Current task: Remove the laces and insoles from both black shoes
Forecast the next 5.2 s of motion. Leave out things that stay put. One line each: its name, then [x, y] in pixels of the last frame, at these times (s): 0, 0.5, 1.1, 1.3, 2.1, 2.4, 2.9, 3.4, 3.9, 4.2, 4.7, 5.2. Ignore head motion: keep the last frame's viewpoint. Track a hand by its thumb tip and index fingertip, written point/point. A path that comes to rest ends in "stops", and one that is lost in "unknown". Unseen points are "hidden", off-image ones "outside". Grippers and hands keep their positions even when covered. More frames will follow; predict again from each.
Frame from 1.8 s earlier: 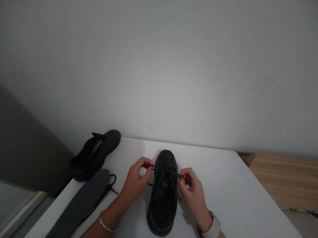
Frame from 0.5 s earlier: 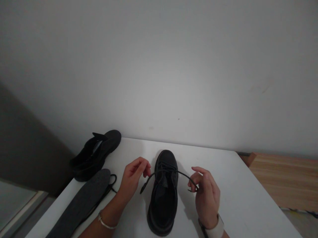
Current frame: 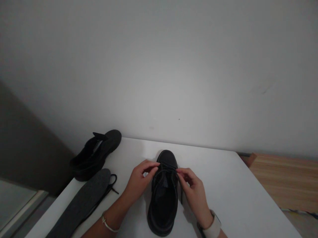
left hand: [158, 168]/[161, 165] [159, 169]/[162, 169] [157, 170]/[159, 173] [158, 170]/[159, 173] [151, 173]/[155, 170] [148, 167]/[147, 166] [150, 161]/[148, 161] [149, 161]/[146, 162] [149, 162]/[146, 163] [148, 163]/[146, 163] [141, 158]/[139, 166] [136, 155]/[131, 166]
right hand: [177, 173]/[175, 172] [177, 173]/[176, 173] [180, 174]/[178, 176] [180, 174]/[178, 175] [180, 177]/[181, 176] [183, 174]/[184, 175] [185, 170]/[185, 172] [189, 171]/[191, 171] [194, 169]/[194, 169] [197, 168]/[196, 170] [209, 165]/[197, 167] [207, 165]/[197, 170]

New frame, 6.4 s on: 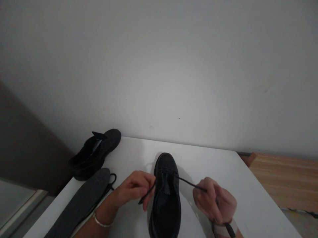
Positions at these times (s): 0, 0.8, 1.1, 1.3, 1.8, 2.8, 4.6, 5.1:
black shoelace: [169, 174] [168, 173] [168, 173] [168, 173] [168, 172] [177, 166] hidden hidden
left hand: [149, 190]/[146, 211] [157, 167]/[159, 167] [158, 168]/[161, 169] [158, 168]/[160, 169] [156, 170]/[159, 173] [159, 171]/[162, 163] [159, 174]/[164, 167] [146, 163]/[151, 161]
right hand: [214, 185]/[211, 198] [178, 173]/[176, 172] [177, 173]/[176, 175] [178, 173]/[176, 175] [177, 175]/[175, 172] [184, 156]/[183, 160] unknown

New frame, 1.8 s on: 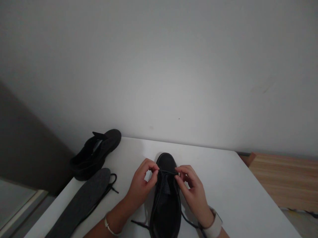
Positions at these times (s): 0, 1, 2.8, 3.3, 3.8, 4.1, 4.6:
black shoe: [166, 196] [166, 195] [162, 197] [162, 202] stops
black shoelace: [167, 173] [177, 167] hidden hidden [186, 157] [105, 197] [66, 219]
left hand: [156, 171]/[158, 173] [159, 171]/[162, 163] [158, 174]/[164, 167] [146, 163]/[151, 161] [144, 214]/[170, 193] [59, 197]/[81, 211] [69, 182]/[73, 198]
right hand: [177, 175]/[175, 172] [184, 156]/[183, 161] unknown

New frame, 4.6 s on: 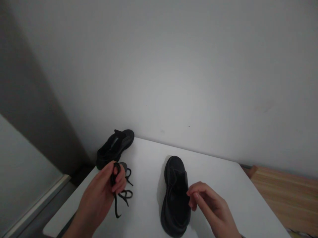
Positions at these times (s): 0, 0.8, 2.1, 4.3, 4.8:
black shoelace: [118, 187] [149, 191] [100, 197] stops
left hand: [117, 163]/[115, 176] [156, 195]/[157, 186] [137, 185]/[140, 175] unknown
right hand: [195, 192]/[189, 197] [177, 210]/[175, 210] [179, 206]/[176, 207] unknown

